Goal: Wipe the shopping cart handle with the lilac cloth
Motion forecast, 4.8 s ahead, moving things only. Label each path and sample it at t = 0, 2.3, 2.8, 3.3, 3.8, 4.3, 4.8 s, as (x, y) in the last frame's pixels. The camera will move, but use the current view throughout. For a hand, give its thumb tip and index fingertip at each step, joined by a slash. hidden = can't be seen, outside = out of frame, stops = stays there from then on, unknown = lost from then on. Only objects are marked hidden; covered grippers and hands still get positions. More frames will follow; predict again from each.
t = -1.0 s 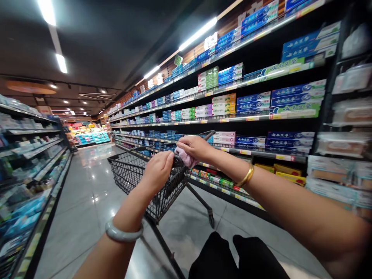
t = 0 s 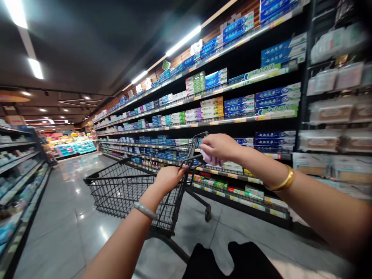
black wire shopping cart: (148, 188) (151, 197) (151, 198) (151, 200) (151, 201) (157, 199) (168, 189)
lilac cloth: (210, 157) (206, 153) (216, 157) (229, 163) (220, 150) (256, 143) (248, 157)
left hand: (186, 166)/(179, 175) (223, 172)/(211, 178) (222, 172)/(212, 178) (222, 172)/(210, 179) (221, 171)/(208, 178) (219, 170)/(206, 176) (219, 169)/(206, 175)
right hand: (201, 147)/(207, 154) (211, 158)/(209, 158) unknown

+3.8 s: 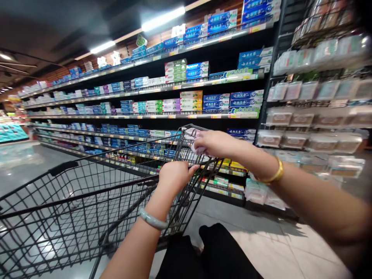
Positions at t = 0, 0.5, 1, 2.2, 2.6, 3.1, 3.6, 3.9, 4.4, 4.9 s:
black wire shopping cart: (116, 203) (124, 200) (139, 187) (172, 177) (176, 174) (171, 177) (165, 185) (165, 184) (164, 184) (167, 181)
lilac cloth: (199, 145) (230, 139) (223, 152) (217, 162) (211, 166) (211, 168) (217, 167) (209, 169) (211, 168) (220, 168)
left hand: (198, 166)/(185, 172) (196, 165)/(183, 171) (196, 163)/(183, 170) (214, 153)/(205, 157) (208, 156)/(196, 164) stops
right hand: (205, 152)/(199, 152) (222, 152)/(219, 142) (223, 157)/(226, 144) (218, 166)/(223, 155) (214, 169)/(214, 160) (212, 172)/(211, 163) (213, 170)/(217, 161) (209, 173)/(209, 166) (212, 171)/(212, 164) (216, 170)/(217, 163)

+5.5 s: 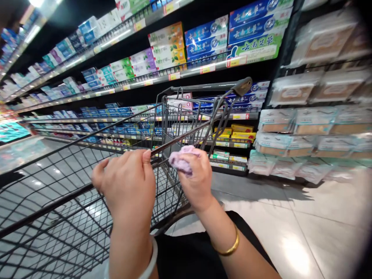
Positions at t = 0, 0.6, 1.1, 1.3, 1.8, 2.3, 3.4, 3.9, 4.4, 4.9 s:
black wire shopping cart: (113, 182) (101, 184) (66, 198) (69, 198) (60, 202) (61, 200) (102, 179) (111, 178) (118, 176) (119, 179)
lilac cloth: (183, 160) (185, 160) (196, 160) (165, 181) (167, 180) (169, 168) (168, 164) (187, 159) (194, 160) (187, 166)
left hand: (148, 152)/(149, 158) (147, 158)/(147, 153) (129, 163)/(135, 155) (134, 162)/(140, 162) (136, 162)/(141, 160) (134, 164)/(142, 157) (143, 164)/(142, 152) (145, 163)/(143, 151) (148, 163)/(144, 149) (146, 161)/(143, 150)
right hand: (187, 162)/(184, 154) (183, 166)/(179, 159) (187, 164)/(189, 157) (171, 181)/(163, 176) (166, 182)/(164, 177) (171, 175)/(161, 170) (174, 169)/(164, 162) (186, 166)/(181, 157) (194, 167)/(190, 157) (187, 173)/(181, 164)

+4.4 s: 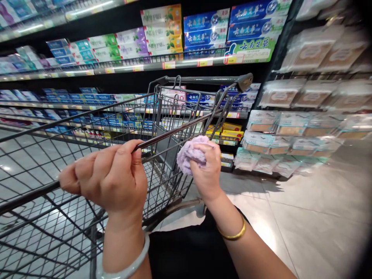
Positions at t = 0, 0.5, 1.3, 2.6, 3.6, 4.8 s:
black wire shopping cart: (105, 170) (106, 174) (39, 193) (31, 215) (55, 190) (77, 182)
lilac cloth: (192, 154) (184, 160) (178, 165) (165, 181) (179, 163) (175, 150)
left hand: (143, 156)/(138, 139) (140, 153)/(137, 141) (137, 152)/(134, 144) (131, 154)/(134, 144) (135, 145)/(142, 136) (124, 145)/(115, 157)
right hand: (192, 161)/(189, 150) (184, 167)/(179, 158) (174, 172)/(169, 165) (163, 188)/(156, 184) (179, 169)/(173, 162) (170, 162)/(165, 153)

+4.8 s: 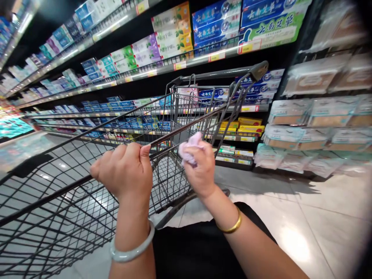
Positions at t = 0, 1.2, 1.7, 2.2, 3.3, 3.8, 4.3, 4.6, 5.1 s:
black wire shopping cart: (113, 177) (132, 164) (137, 161) (143, 158) (140, 163) (140, 163) (136, 166) (123, 168) (117, 176)
lilac cloth: (191, 149) (195, 152) (205, 150) (200, 160) (202, 155) (202, 149) (198, 144) (187, 144) (177, 163)
left hand: (146, 145)/(140, 156) (150, 150)/(144, 145) (148, 151)/(142, 146) (153, 150)/(148, 145) (151, 150)/(150, 140) (150, 149)/(149, 142) (138, 153)/(140, 148) (137, 157)/(140, 150) (139, 157)/(141, 147)
right hand: (187, 160)/(181, 152) (197, 160)/(190, 148) (205, 158)/(201, 143) (199, 165)/(194, 154) (203, 159)/(199, 149) (204, 154)/(202, 142) (197, 146)/(196, 133) (183, 150)/(180, 134) (173, 174)/(167, 163)

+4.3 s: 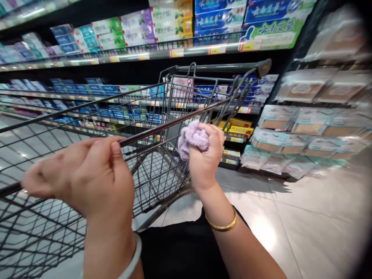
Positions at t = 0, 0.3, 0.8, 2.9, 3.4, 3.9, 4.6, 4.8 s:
black wire shopping cart: (113, 161) (94, 164) (84, 174) hidden (98, 170) (87, 174) (72, 190) (73, 187)
lilac cloth: (193, 139) (181, 139) (167, 160) (185, 174) (190, 166) (193, 155) (185, 154) (180, 149)
right hand: (191, 142)/(192, 127) (176, 146)/(174, 125) (161, 173)/(155, 159) (188, 178)/(177, 173) (197, 165)/(189, 157) (194, 157)/(191, 149) (187, 159)/(181, 149) (184, 153)/(175, 145)

